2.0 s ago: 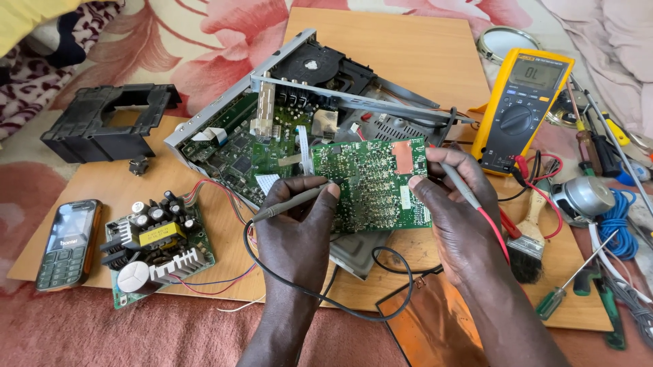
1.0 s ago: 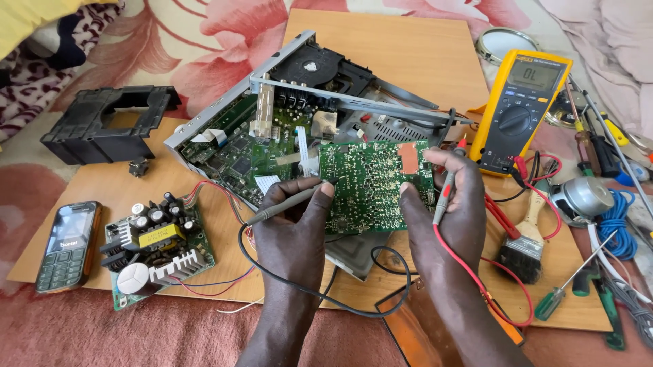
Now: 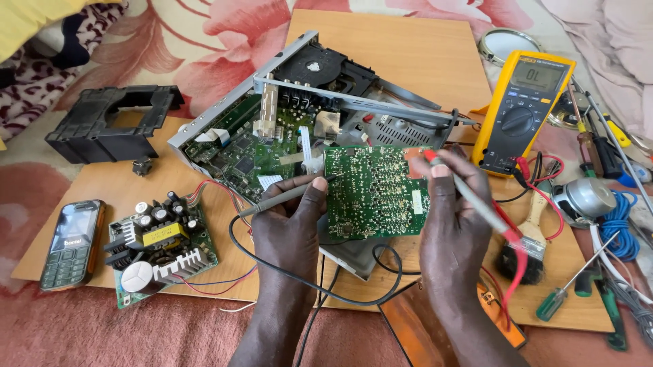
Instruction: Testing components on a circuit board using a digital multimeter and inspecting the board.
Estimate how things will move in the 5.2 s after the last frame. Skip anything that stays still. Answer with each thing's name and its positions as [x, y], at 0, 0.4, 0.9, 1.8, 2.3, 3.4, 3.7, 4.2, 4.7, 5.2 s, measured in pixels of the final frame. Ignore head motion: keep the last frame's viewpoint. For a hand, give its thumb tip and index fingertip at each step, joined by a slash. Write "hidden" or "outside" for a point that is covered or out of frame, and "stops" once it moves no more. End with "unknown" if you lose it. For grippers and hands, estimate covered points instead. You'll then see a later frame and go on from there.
grey multimeter probe with red tip and lead: [469, 196] [443, 194] [419, 197] [426, 197] [426, 197] [458, 185] [468, 182] [472, 180] [467, 181] [473, 195]
grey multimeter probe with black tip and lead: [278, 200] [276, 199] [275, 200] [282, 202] [284, 202] [278, 200] [278, 200] [271, 194] [261, 195] [252, 193]
left hand: [319, 181]/[314, 181] [317, 180]/[312, 179] [317, 181]/[310, 180] [327, 185]/[317, 184] [328, 185]/[318, 184] [320, 181]/[313, 183] [320, 179]/[316, 181] [308, 171]/[311, 164] [299, 175]/[296, 175] [263, 171]/[276, 172]
right hand: [443, 170]/[442, 155] [405, 183]/[401, 178] [388, 190]/[384, 182] [397, 191]/[391, 181] [400, 189]/[391, 180] [428, 183]/[418, 177] [445, 181]/[432, 177] [454, 179]/[447, 175] [452, 184]/[445, 183] [475, 181]/[465, 202]

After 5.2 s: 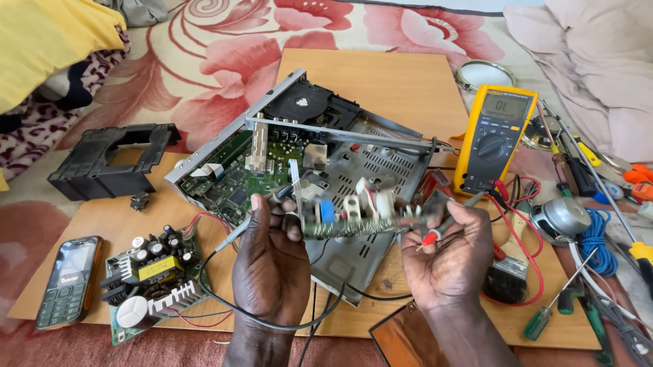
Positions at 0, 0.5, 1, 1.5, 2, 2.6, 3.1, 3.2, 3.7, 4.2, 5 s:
green circuit board with blue relays: [367, 218] [365, 243] [360, 242] [356, 246] [354, 244] [361, 247] [371, 248] [373, 248] [369, 239] [347, 223] [347, 223]
grey multimeter probe with red tip and lead: [452, 218] [453, 229] [453, 229] [455, 232] [456, 231] [457, 230] [464, 227] [468, 226] [467, 220] [480, 208] [376, 290]
grey multimeter probe with black tip and lead: [245, 224] [252, 220] [253, 220] [252, 219] [253, 220] [256, 220] [286, 218] [293, 222] [295, 222] [262, 224] [278, 218]
left hand: [255, 203]/[267, 203] [263, 199]/[272, 207] [269, 200]/[278, 199] [269, 199]/[279, 199] [274, 201]/[280, 200] [291, 200]/[287, 189] [299, 202]/[323, 187] [303, 205]/[333, 191] [291, 211]/[332, 192] [261, 197]/[297, 187] [269, 204]/[288, 166]
right hand: [453, 205]/[445, 225] [454, 205]/[444, 226] [455, 207]/[441, 226] [455, 212]/[439, 232] [454, 211]/[437, 232] [461, 203]/[438, 228] [471, 204]/[450, 221] [472, 200]/[453, 217] [472, 186]/[439, 201] [473, 181]/[436, 181] [347, 246]/[346, 226]

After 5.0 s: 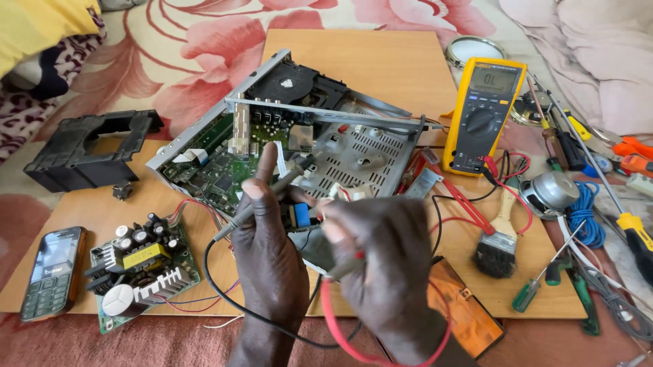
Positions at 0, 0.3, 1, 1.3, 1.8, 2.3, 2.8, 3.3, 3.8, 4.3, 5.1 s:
green circuit board with blue relays: [332, 204] [348, 202] [358, 222] [347, 218] [330, 210] [353, 211] [336, 193] [331, 167] [326, 161] [322, 163] [319, 164]
grey multimeter probe with red tip and lead: [347, 265] [295, 314] [487, 195] [437, 229] [432, 205] stops
grey multimeter probe with black tip and lead: [260, 202] [272, 196] [472, 192] hidden hidden hidden hidden hidden hidden hidden hidden
left hand: [248, 187]/[270, 148] [273, 189]/[281, 144] [325, 190]/[302, 148] [299, 183]/[283, 147] [276, 176]/[266, 147] [290, 193]/[265, 156] [284, 198]/[288, 194] [303, 200]/[289, 193] [330, 212]/[310, 197] [329, 213]/[305, 193] [321, 209]/[305, 196]
right hand: [329, 226]/[327, 206] [269, 255]/[263, 216] [513, 157]/[511, 163] [442, 187]/[443, 194] [453, 162]/[452, 220] [412, 207]/[400, 181] [388, 194]/[426, 163] [335, 231]/[344, 197] [352, 228]/[366, 178] [350, 229]/[362, 170] [348, 232]/[358, 171]

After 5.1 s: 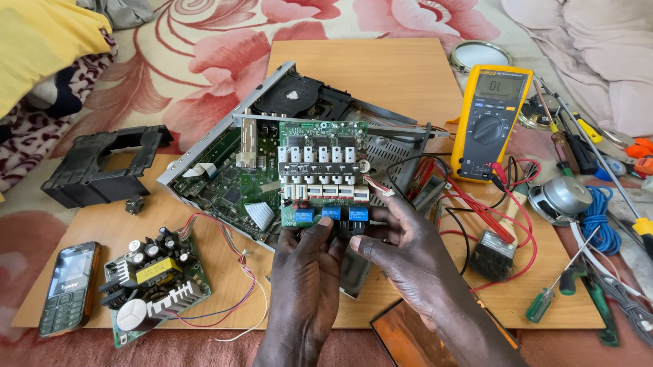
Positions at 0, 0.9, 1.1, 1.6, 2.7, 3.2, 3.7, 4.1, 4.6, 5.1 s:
left hand: [327, 220]/[312, 207] [335, 221]/[313, 206] [335, 222]/[312, 209] [333, 221]/[314, 211] [333, 224]/[312, 207] [331, 221]/[314, 209] [333, 221]/[314, 206] [337, 226]/[312, 211] [313, 222]/[305, 227] [303, 221]/[308, 216]

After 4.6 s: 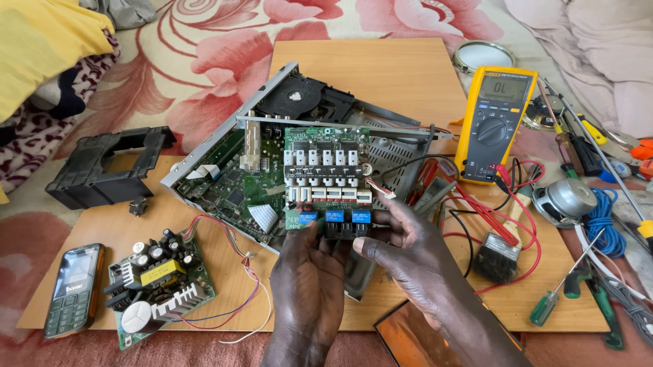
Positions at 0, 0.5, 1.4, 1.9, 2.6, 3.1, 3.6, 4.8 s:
green circuit board with blue relays: [328, 179] [329, 178] [328, 179] [328, 179] [328, 180] [328, 179] [330, 180] [348, 192]
left hand: [317, 224]/[309, 229] [306, 223]/[312, 217] [338, 229]/[318, 221] [338, 232]/[318, 222] [339, 233]/[316, 225] [340, 234]/[317, 224] [336, 235]/[320, 223] [350, 245]/[353, 202]
right hand: [358, 243]/[365, 187] [358, 241]/[372, 189] [358, 241]/[367, 185] [358, 241]/[366, 183] [358, 243]/[364, 188] [358, 242]/[364, 186] [361, 244]/[369, 184] [402, 214]/[384, 182]

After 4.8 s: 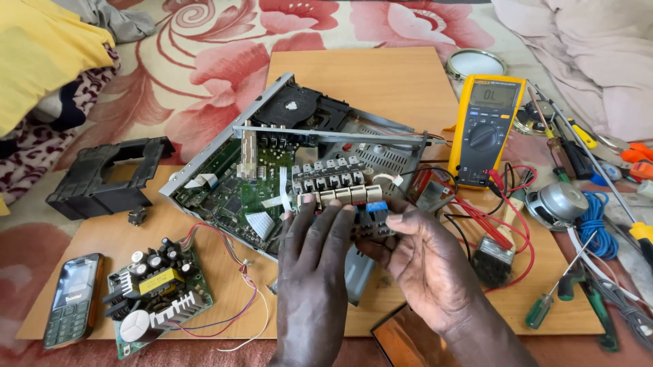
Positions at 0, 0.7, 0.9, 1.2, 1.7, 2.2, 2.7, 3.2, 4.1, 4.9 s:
green circuit board with blue relays: [342, 199] [306, 204] [309, 204] [314, 206] [313, 206] [312, 205] [313, 205] [322, 206] [359, 215] [350, 220]
left hand: [344, 251]/[347, 209] [260, 213]/[265, 188] [257, 215]/[270, 201] [284, 221]/[282, 196] [286, 226]/[285, 196] [284, 224]/[285, 200] [283, 224]/[283, 197] [301, 238]/[269, 209] [308, 218]/[295, 206] [305, 218]/[310, 206]
right hand: [394, 220]/[377, 189] [356, 229]/[370, 193] [356, 233]/[365, 199] [363, 232]/[361, 205] [364, 232]/[357, 202] [374, 225]/[357, 203] [376, 225]/[362, 202] [368, 216]/[357, 211] [407, 206]/[392, 200] [394, 208]/[384, 207]

